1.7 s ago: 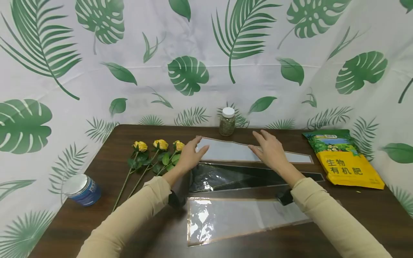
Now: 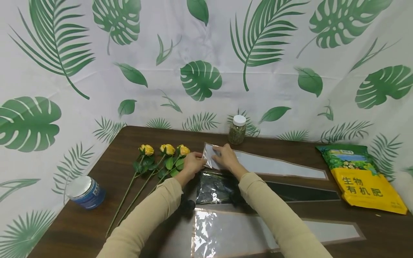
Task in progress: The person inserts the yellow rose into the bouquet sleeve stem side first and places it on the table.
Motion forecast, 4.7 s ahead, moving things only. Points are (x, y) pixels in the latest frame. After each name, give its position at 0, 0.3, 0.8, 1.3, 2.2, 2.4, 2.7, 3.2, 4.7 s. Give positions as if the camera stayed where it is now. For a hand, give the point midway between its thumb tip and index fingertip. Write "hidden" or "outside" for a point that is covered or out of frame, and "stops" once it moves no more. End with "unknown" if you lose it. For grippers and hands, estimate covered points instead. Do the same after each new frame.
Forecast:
yellow rose: (170, 170) (170, 170) (170, 170) (170, 170) (169, 171) (173, 165) (184, 140) (186, 126) (196, 133)
left hand: (207, 158) (211, 157) (209, 155) (205, 151) (167, 178) (175, 168) (187, 141) (190, 125) (201, 134)
right hand: (214, 151) (214, 148) (220, 150) (230, 150) (230, 149) (230, 150) (230, 149) (229, 150) (221, 144)

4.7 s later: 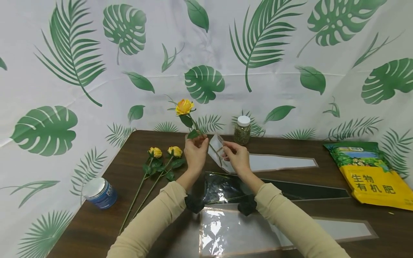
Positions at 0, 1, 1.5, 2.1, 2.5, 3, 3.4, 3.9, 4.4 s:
yellow rose: (201, 135) (202, 144) (205, 146) (207, 148) (210, 150) (216, 152) (218, 154) (220, 152) (222, 151)
left hand: (205, 135) (205, 140) (205, 141) (200, 150) (205, 144) (209, 148) (209, 152) (210, 145) (207, 143)

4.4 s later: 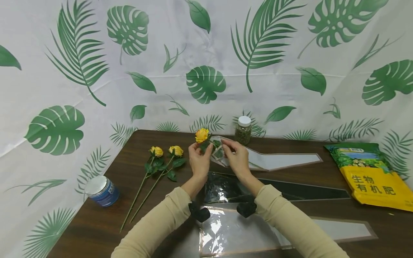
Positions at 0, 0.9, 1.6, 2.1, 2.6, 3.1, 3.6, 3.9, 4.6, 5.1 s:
white bouquet sleeve: (261, 161) (264, 162) (265, 159) (266, 159) (265, 160) (266, 159) (269, 161) (270, 164) (275, 168) (261, 165)
yellow rose: (223, 150) (227, 153) (233, 153) (233, 155) (233, 155) (234, 155) (236, 156) (237, 157) (239, 157) (244, 161)
left hand: (208, 143) (208, 142) (214, 144) (217, 149) (220, 150) (223, 152) (225, 154) (228, 154) (220, 150) (221, 152)
right hand: (224, 142) (225, 142) (225, 142) (224, 143) (225, 144) (227, 143) (226, 144) (227, 144) (240, 149) (255, 162)

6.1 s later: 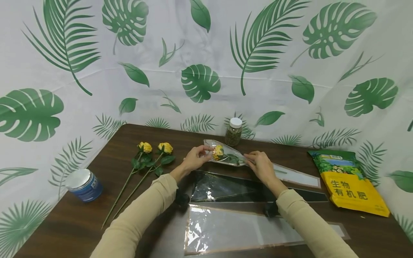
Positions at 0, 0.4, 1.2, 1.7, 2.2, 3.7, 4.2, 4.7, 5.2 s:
black bouquet sleeve: (250, 190) (250, 190) (250, 190) (250, 190) (250, 190) (262, 182) (265, 185) (268, 186) (273, 187)
yellow rose: (152, 168) (152, 168) (152, 168) (152, 168) (152, 168) (152, 168) (152, 168) (151, 167) (161, 167)
left hand: (214, 154) (210, 154) (204, 160) (190, 167) (193, 183) (203, 177) (182, 167) (150, 169) (162, 169)
right hand: (246, 158) (248, 160) (249, 162) (237, 170) (217, 186) (217, 175) stops

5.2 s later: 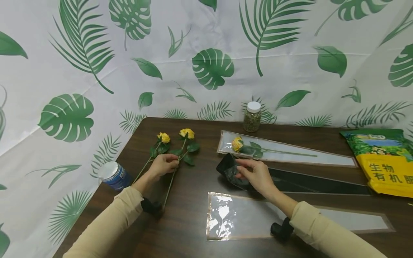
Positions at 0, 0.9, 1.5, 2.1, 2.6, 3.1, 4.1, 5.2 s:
black bouquet sleeve: (284, 180) (282, 181) (284, 188) (265, 196) (282, 189) (281, 187) (282, 181) (280, 171)
yellow rose: (179, 158) (192, 136) (197, 140) (203, 147) (208, 153) (216, 155) (221, 158) (233, 160)
left hand: (181, 160) (193, 132) (200, 139) (205, 144) (206, 145) (212, 148) (209, 146) (216, 152)
right hand: (238, 165) (237, 164) (236, 162) (233, 152) (228, 154) (228, 151) (229, 149) (231, 148)

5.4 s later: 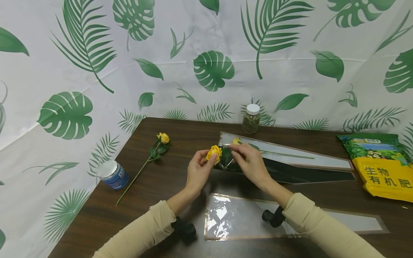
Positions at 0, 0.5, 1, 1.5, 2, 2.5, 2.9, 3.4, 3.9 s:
yellow rose: (234, 161) (239, 165) (242, 167) (244, 167) (248, 168) (252, 172) (255, 171) stops
left hand: (216, 154) (220, 154) (223, 158) (226, 158) (231, 164) (227, 168) (227, 169) (219, 169) (199, 198)
right hand: (231, 150) (230, 151) (227, 154) (229, 152) (232, 153) (266, 177) (272, 176) (275, 176) (251, 208)

